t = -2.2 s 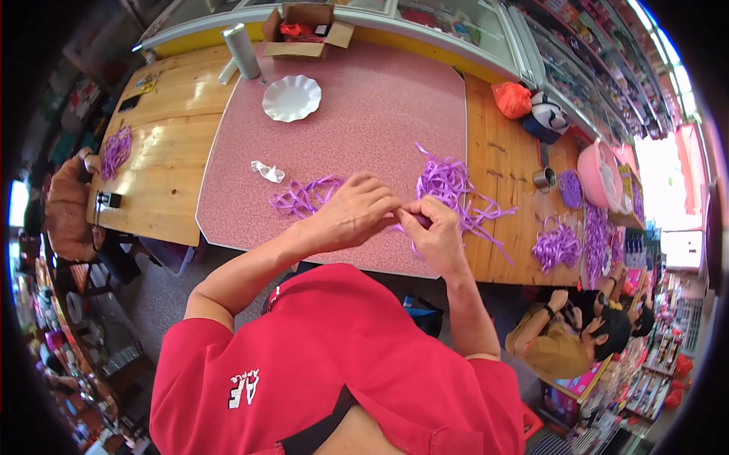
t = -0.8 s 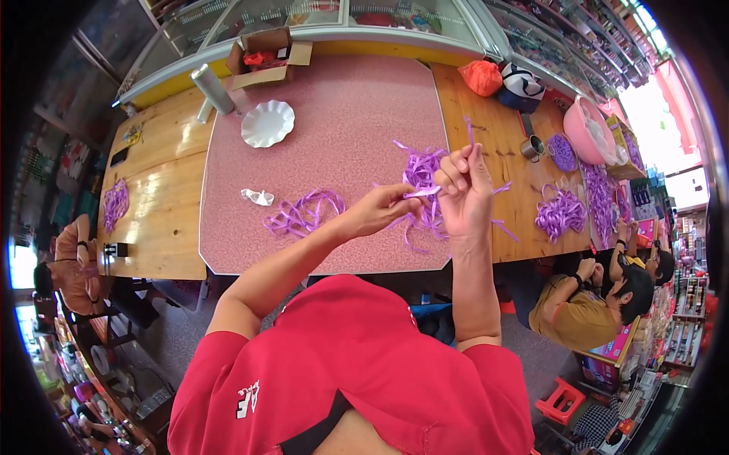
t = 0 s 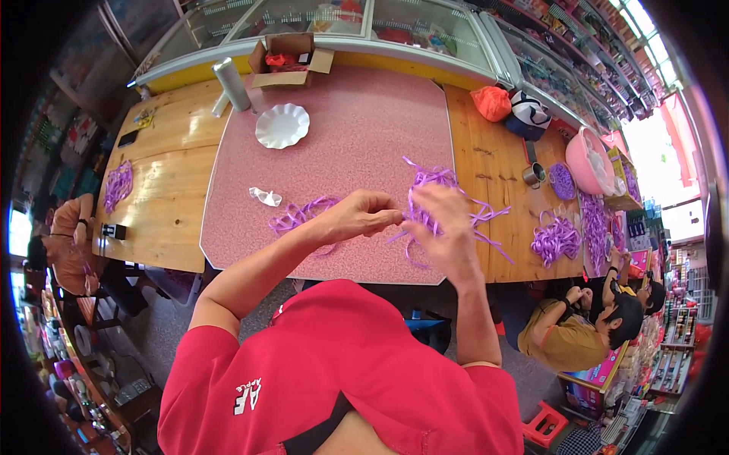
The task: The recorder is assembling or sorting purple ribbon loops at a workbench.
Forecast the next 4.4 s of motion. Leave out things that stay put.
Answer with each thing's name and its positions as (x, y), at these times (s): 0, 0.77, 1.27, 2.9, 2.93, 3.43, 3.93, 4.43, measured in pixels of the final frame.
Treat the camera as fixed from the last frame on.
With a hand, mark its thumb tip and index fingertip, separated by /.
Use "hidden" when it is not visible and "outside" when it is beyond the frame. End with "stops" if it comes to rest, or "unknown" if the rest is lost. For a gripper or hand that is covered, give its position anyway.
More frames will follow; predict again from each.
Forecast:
purple satin ribbon: (403, 221) (341, 202) (356, 189) (405, 186) (406, 187) (418, 207) (408, 244) (392, 242)
left hand: (402, 214)/(400, 223) (226, 194)/(230, 197) (209, 184)/(214, 190) (248, 146)/(256, 128) (246, 146)/(254, 128) (250, 148)/(258, 129) (384, 193)/(402, 194) (390, 213)/(395, 209)
right hand: (422, 211)/(434, 187) (464, 223)/(461, 223) (505, 208)/(500, 202) (560, 250)/(561, 233) (562, 252)/(564, 235) (575, 276)/(594, 255) (441, 224)/(439, 220) (415, 208)/(413, 192)

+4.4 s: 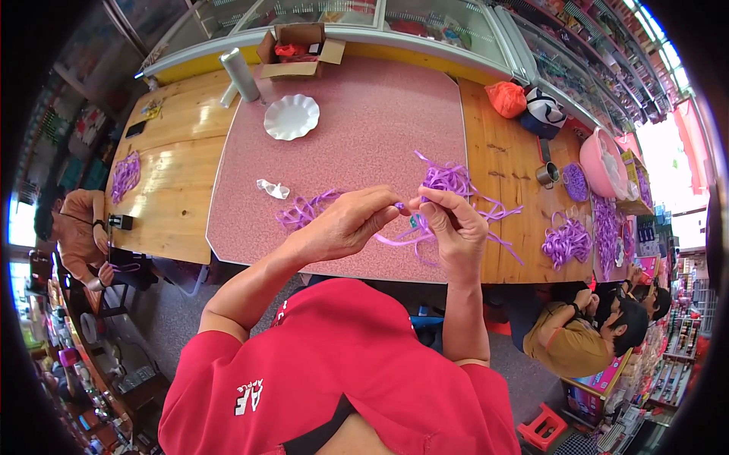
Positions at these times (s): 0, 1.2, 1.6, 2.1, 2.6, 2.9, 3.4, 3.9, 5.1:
purple satin ribbon: (399, 242) (392, 260) (394, 251) (394, 248) (394, 248) (394, 245) (389, 248) (393, 230) (389, 248)
left hand: (397, 213)/(403, 208) (396, 208)/(397, 206) (394, 209)/(393, 205) (397, 207)/(396, 202) (401, 210)/(403, 207) (397, 212)/(400, 208) (398, 223)/(398, 216) (392, 215)/(399, 204) (400, 218)/(391, 226)
right hand: (423, 208)/(421, 192) (408, 216)/(411, 198) (410, 215)/(409, 200) (410, 212)/(409, 198) (413, 214)/(416, 202) (409, 217)/(412, 208) (409, 224)/(411, 217) (405, 211)/(408, 202) (395, 228)/(405, 221)

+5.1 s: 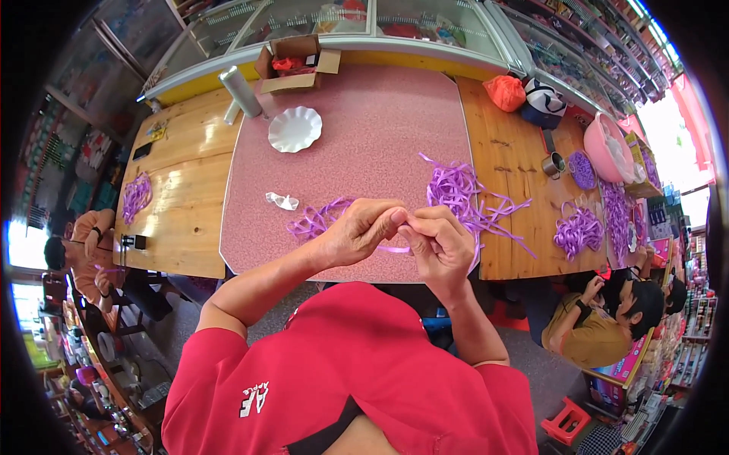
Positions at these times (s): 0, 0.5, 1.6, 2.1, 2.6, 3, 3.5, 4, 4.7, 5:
purple satin ribbon: (396, 249) (368, 225) (377, 243) stops
purple satin ribbon: hidden (446, 211) (438, 197) (401, 204) (387, 207) (389, 209) (390, 213) (379, 212) (390, 221) (389, 219)
left hand: (405, 219)/(398, 228) (340, 225)/(340, 214) (420, 204)/(428, 208) (400, 209)/(401, 211) (380, 205)/(382, 212) (381, 218)/(385, 202) (381, 220)/(385, 208) (355, 203)/(358, 215) (375, 223)/(378, 213) (385, 220)/(381, 211)
right hand: (401, 230)/(410, 222) (442, 211)/(443, 210) (470, 186)/(466, 180) (405, 209)/(401, 195) (395, 209)/(396, 204) (397, 210)/(396, 207) (395, 215)/(396, 213) (401, 217)/(402, 211) (392, 204)/(389, 212) (394, 206)/(391, 211)

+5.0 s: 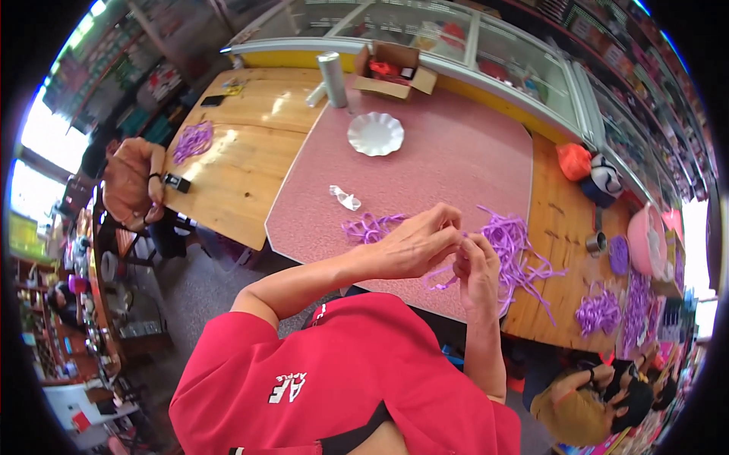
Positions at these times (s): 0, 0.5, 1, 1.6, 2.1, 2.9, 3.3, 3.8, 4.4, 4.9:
left hand: (454, 250)/(453, 241) (450, 231)/(446, 237) (453, 236)/(454, 236) (454, 243)/(455, 239) (452, 247)/(464, 233) (452, 242)/(455, 235) (453, 246)/(453, 240) stops
right hand: (463, 240)/(459, 243) (451, 247)/(459, 245) (458, 242)/(467, 238) (461, 249)/(459, 251) (467, 243)/(461, 240) (465, 250)/(465, 247) (467, 251)/(468, 243) (464, 255)/(467, 247) stops

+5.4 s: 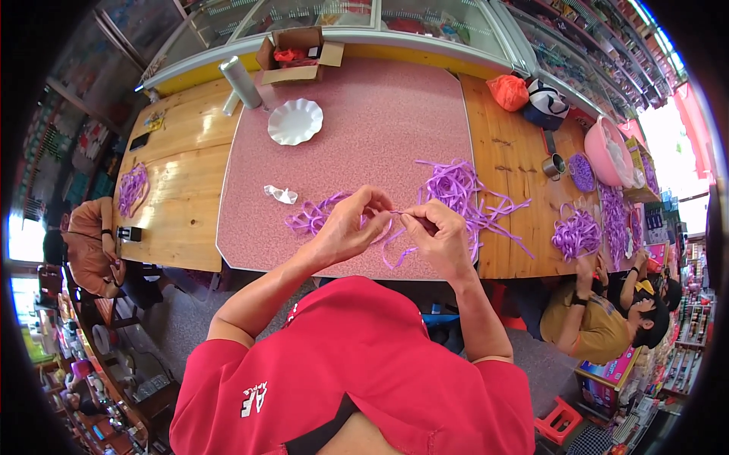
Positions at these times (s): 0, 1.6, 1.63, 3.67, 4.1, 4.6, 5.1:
purple satin ribbon: (395, 222) (402, 222) (403, 223) (374, 209) (364, 203) (364, 207) (371, 208)
left hand: (388, 218)/(387, 207) (284, 201)/(285, 206) (281, 200)/(283, 205) (360, 201)/(361, 212) (358, 199)/(359, 211) (358, 201)/(359, 215) (364, 216)/(367, 202)
right hand: (407, 218)/(408, 215) (508, 229)/(506, 230) (508, 229)/(506, 230) (364, 213)/(364, 204) (365, 216)/(367, 203) (371, 214)/(372, 206) (375, 213)/(376, 207)

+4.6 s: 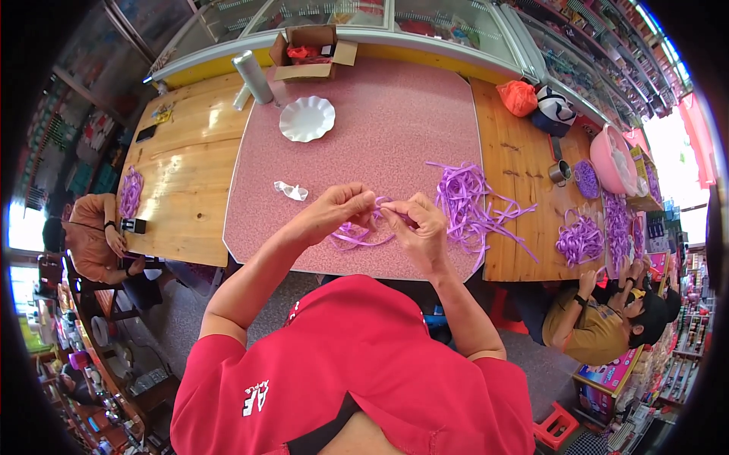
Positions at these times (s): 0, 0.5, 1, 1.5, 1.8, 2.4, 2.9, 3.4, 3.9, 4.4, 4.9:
purple satin ribbon: (379, 206) (386, 208) (390, 199) (394, 208) (390, 200) (390, 207) (393, 207) (402, 216) (395, 203) (399, 208) (390, 213)
left hand: (374, 199)/(374, 214) (380, 214)/(383, 201) (373, 200)/(374, 203) (384, 214)/(389, 208) (380, 212)/(381, 206) (383, 213)/(383, 206) (381, 214)/(388, 205) (381, 224)/(382, 220) (383, 212)/(384, 208) (387, 224)/(390, 215) (381, 214)/(381, 211)
right hand: (386, 213)/(388, 205) (390, 213)/(391, 207) (404, 201)/(404, 199) (396, 200)/(392, 208) (395, 199)/(390, 206) (394, 211)/(397, 212) (395, 211)/(394, 207) (417, 199)/(412, 196) (403, 208)/(399, 209) (406, 204)/(401, 210) (392, 222)/(396, 219)

